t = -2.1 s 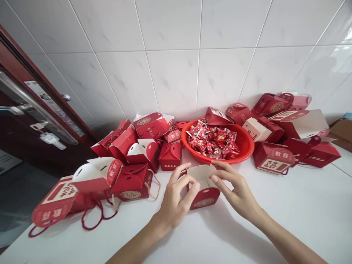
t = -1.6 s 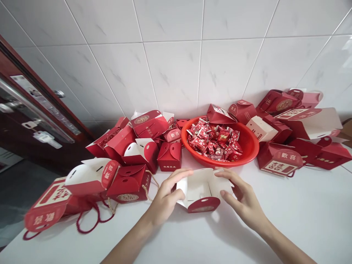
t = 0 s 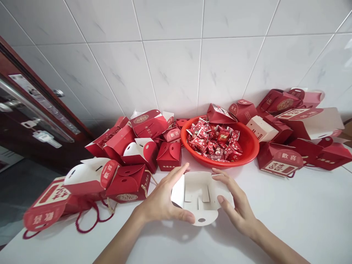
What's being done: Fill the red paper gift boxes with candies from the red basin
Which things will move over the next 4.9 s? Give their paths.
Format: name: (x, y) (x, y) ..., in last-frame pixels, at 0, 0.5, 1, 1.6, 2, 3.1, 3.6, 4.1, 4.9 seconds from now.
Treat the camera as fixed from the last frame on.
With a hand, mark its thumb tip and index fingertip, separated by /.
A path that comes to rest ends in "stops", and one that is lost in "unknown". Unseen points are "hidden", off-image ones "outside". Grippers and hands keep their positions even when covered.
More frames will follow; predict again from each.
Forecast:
left hand: (195, 223)/(188, 165) (193, 195)/(193, 176) (185, 191)/(191, 171) (182, 181)/(190, 171) (182, 181)/(190, 172) (183, 181)/(191, 173) (184, 168)/(190, 165) (214, 135)/(213, 135) (206, 130)/(205, 134)
right hand: (219, 194)/(213, 179) (219, 196)/(215, 181) (223, 148)/(220, 143) (216, 140)/(216, 131) (214, 137)/(214, 140) (206, 134)/(207, 132) (218, 123)/(213, 124) (211, 130)/(208, 132) (211, 140)/(212, 139)

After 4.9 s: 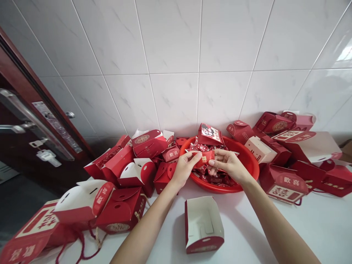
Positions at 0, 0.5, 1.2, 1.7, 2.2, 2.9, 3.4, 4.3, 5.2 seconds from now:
orange-red candy packet with gold mark: (204, 158) (205, 163) (202, 155) (201, 153) (200, 152) (203, 156) (204, 156) (202, 151) (201, 151)
red candy packet with round print and white ends: hidden hidden hidden hidden (229, 148) (223, 159) (213, 165) (210, 160) (209, 161)
left hand: (204, 153)/(203, 156) (211, 167)/(206, 158) (204, 156)/(200, 153) (202, 156)/(197, 150) (200, 153)/(198, 147) (203, 157)/(205, 152) (207, 159)/(206, 153) (202, 157)/(200, 150) (201, 157)/(199, 150)
right hand: (208, 164)/(210, 162) (212, 167)/(203, 153) (231, 155)/(228, 150) (226, 167)/(228, 168) (231, 148)/(228, 146) (226, 162)/(221, 155) (213, 169)/(208, 152) (239, 158)/(235, 158) (235, 160)/(229, 160)

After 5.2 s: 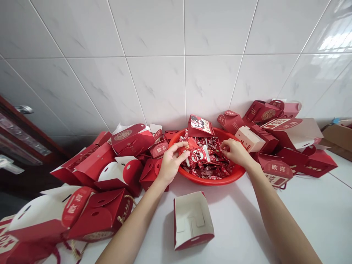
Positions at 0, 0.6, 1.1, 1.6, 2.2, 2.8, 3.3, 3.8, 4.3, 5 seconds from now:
orange-red candy packet with gold mark: (190, 144) (191, 145) (191, 145) (191, 146) (192, 146) (187, 152) stops
red candy packet with round print and white ends: (199, 155) (200, 156) (200, 157) (199, 156) (198, 158) (198, 161) stops
dark red candy packet with white label: hidden hidden (217, 159) (216, 147) (213, 148) (203, 148) (201, 149) (202, 150) (204, 145) (201, 149)
left hand: (190, 152)/(188, 144) (191, 152)/(189, 145) (192, 152)/(190, 146) (192, 151)/(190, 146) (192, 152)/(193, 148) (194, 154)/(196, 152) (194, 155)/(194, 151) (193, 154)/(193, 149) (194, 154)/(192, 142) (192, 154)/(192, 146)
right hand: (225, 152)/(220, 151) (229, 168)/(219, 167) (223, 170)/(222, 168) (215, 147)/(216, 147) (212, 150)/(213, 148) (207, 150)/(211, 150) (203, 152)/(211, 154) (202, 154)/(207, 154) (205, 149)/(213, 151) (202, 153)/(211, 155)

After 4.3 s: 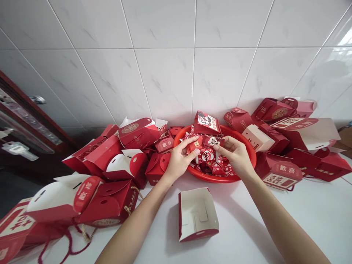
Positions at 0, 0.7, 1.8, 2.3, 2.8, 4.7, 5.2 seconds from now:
small red paper gift box with white interior: (197, 215) (197, 215) (197, 215) (197, 215) (197, 215) (191, 218) (190, 217)
orange-red candy packet with gold mark: (193, 145) (192, 147) (184, 149) (186, 177) (194, 201) (192, 215) (193, 212)
red candy packet with round print and white ends: (206, 155) (206, 157) (198, 170) (190, 198) (189, 223) hidden hidden
dark red candy packet with white label: (211, 142) (207, 145) (207, 155) (208, 196) (213, 205) hidden (216, 203)
left hand: (200, 150)/(198, 138) (198, 150)/(198, 142) (193, 156)/(194, 145) (187, 179)/(205, 182) (193, 202)/(209, 203) (183, 219)/(193, 223) unknown
right hand: (213, 145)/(220, 148) (209, 149)/(218, 152) (221, 168)/(221, 162) (207, 227)/(208, 192) (210, 212)/(206, 222) unknown

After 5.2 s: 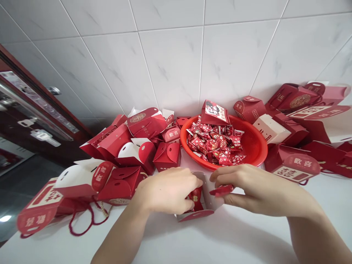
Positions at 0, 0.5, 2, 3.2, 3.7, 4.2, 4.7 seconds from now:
small red paper gift box with white interior: (195, 202) (194, 200) (191, 193) (188, 193) stops
dark red candy packet with white label: (222, 191) (214, 177) (196, 183) (189, 182) stops
right hand: (215, 196)/(221, 202) (209, 196)/(219, 195) (233, 159)/(230, 162) (224, 144)/(227, 146) (216, 161)/(215, 152) unknown

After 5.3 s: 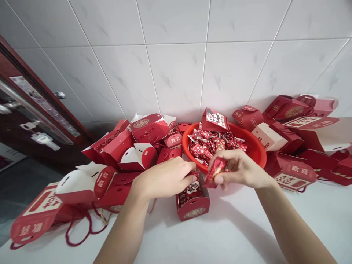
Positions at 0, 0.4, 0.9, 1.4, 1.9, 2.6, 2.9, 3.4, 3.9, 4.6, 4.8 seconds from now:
small red paper gift box with white interior: (193, 199) (194, 209) (201, 207) (202, 207) (203, 206) (196, 204) (196, 204) (196, 204) (196, 204) (196, 204) (196, 210)
dark red candy packet with white label: (192, 186) (190, 201) (200, 209) (202, 210) (203, 211) (202, 207) stops
red candy packet with gold picture: (217, 171) (225, 247) (225, 246) (225, 248) (229, 245) (208, 169) (209, 167) (210, 162) (208, 159) (201, 186) (204, 198)
left hand: (195, 175)/(189, 184) (190, 188)/(182, 200) (191, 199)/(191, 214) (198, 209)/(200, 213) (190, 197)/(195, 207) (206, 171)/(203, 177) (204, 173)/(209, 166) (207, 170)/(209, 156) (207, 166)/(206, 152) (188, 189)/(186, 181) (183, 187)/(189, 182)
right hand: (213, 179)/(213, 175) (231, 244)/(224, 257) (234, 237)/(228, 254) (236, 239)/(227, 254) (238, 238)/(230, 250) (210, 167)/(210, 160) (210, 176)/(209, 163) (212, 170)/(210, 159) (213, 163)/(211, 156) (209, 182)/(209, 186) (215, 190)/(211, 199)

